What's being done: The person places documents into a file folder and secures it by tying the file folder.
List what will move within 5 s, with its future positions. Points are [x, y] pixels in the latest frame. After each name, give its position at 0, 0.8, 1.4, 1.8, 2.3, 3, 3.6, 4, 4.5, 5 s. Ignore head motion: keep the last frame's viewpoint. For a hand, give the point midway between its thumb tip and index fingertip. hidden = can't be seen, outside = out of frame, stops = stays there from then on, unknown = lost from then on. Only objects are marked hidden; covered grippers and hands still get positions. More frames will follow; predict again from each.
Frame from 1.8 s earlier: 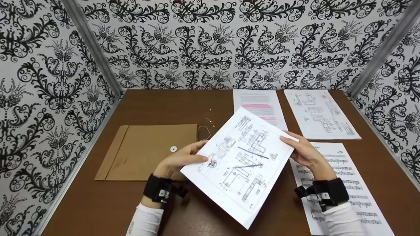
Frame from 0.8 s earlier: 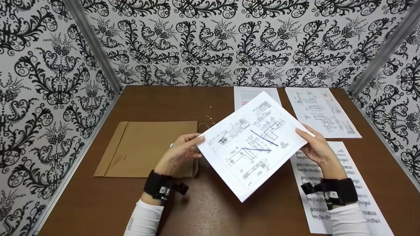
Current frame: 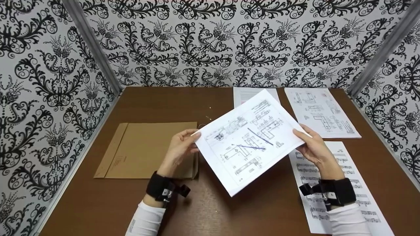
technical drawing sheets with blue pen marks: [250, 141] [241, 148] [241, 156] [240, 158] [242, 157] [241, 153] stops
left hand: [202, 135] [193, 131] [196, 128] [199, 127] [198, 130] [194, 133] [192, 136] [196, 139] [196, 140] [194, 143]
right hand: [294, 129] [284, 138] [278, 150] unknown

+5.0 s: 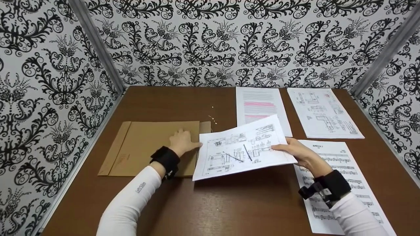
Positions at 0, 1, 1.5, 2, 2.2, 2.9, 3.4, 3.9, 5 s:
technical drawing sheets with blue pen marks: [243, 149] [243, 147] [242, 145] [238, 143] [237, 141] [236, 139] [234, 141] [227, 143] [216, 143]
right hand: [270, 148] [269, 145] [267, 144] [264, 141] [263, 139] [262, 138] [259, 141] [254, 144] [232, 144]

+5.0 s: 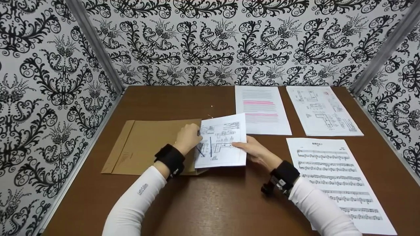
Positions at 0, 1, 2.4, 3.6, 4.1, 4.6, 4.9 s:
technical drawing sheets with blue pen marks: [215, 142] [215, 142] [210, 143] [211, 145] [210, 146] [208, 145] [207, 145]
right hand: [232, 143] [222, 142] [211, 141] [220, 149] [214, 151] [209, 150] [208, 149]

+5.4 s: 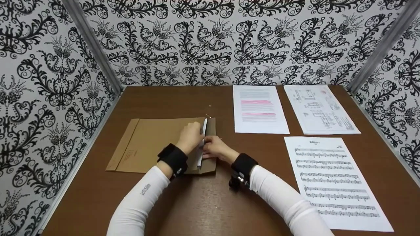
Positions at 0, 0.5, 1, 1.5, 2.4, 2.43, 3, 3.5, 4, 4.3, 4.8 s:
left hand: [202, 137] [201, 134] [202, 132] [202, 131] [203, 138] [203, 138] [210, 141] [218, 149] [236, 164] [249, 175] [257, 181]
right hand: [203, 148] [199, 148] [197, 146] [198, 146] [216, 145] [217, 145] [228, 145] [249, 147] [282, 149] [301, 151] [328, 162]

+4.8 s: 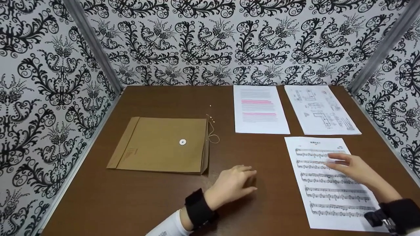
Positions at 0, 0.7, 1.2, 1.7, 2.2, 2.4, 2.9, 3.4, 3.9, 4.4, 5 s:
sheet music pages: [337, 180] [335, 180] [329, 179] [318, 183] [305, 185] [299, 184] [288, 182] [278, 181] stops
right hand: [329, 162] [340, 174] [337, 178] [325, 179] [313, 181] [307, 181] [297, 180] [287, 179] [286, 178] [294, 171] [299, 165]

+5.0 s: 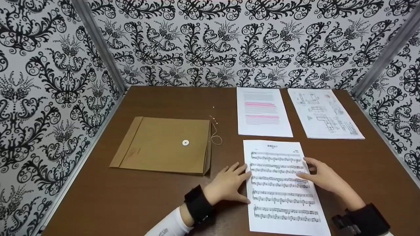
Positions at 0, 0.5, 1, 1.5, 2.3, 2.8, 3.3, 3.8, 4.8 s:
sheet music pages: [280, 184] [281, 183] [281, 182] [280, 182] [283, 181] [283, 178] [282, 172] [280, 166] [270, 152]
right hand: [302, 169] [307, 164] [304, 165] [295, 171] [297, 170] [297, 168] [297, 163] [294, 157] [286, 146]

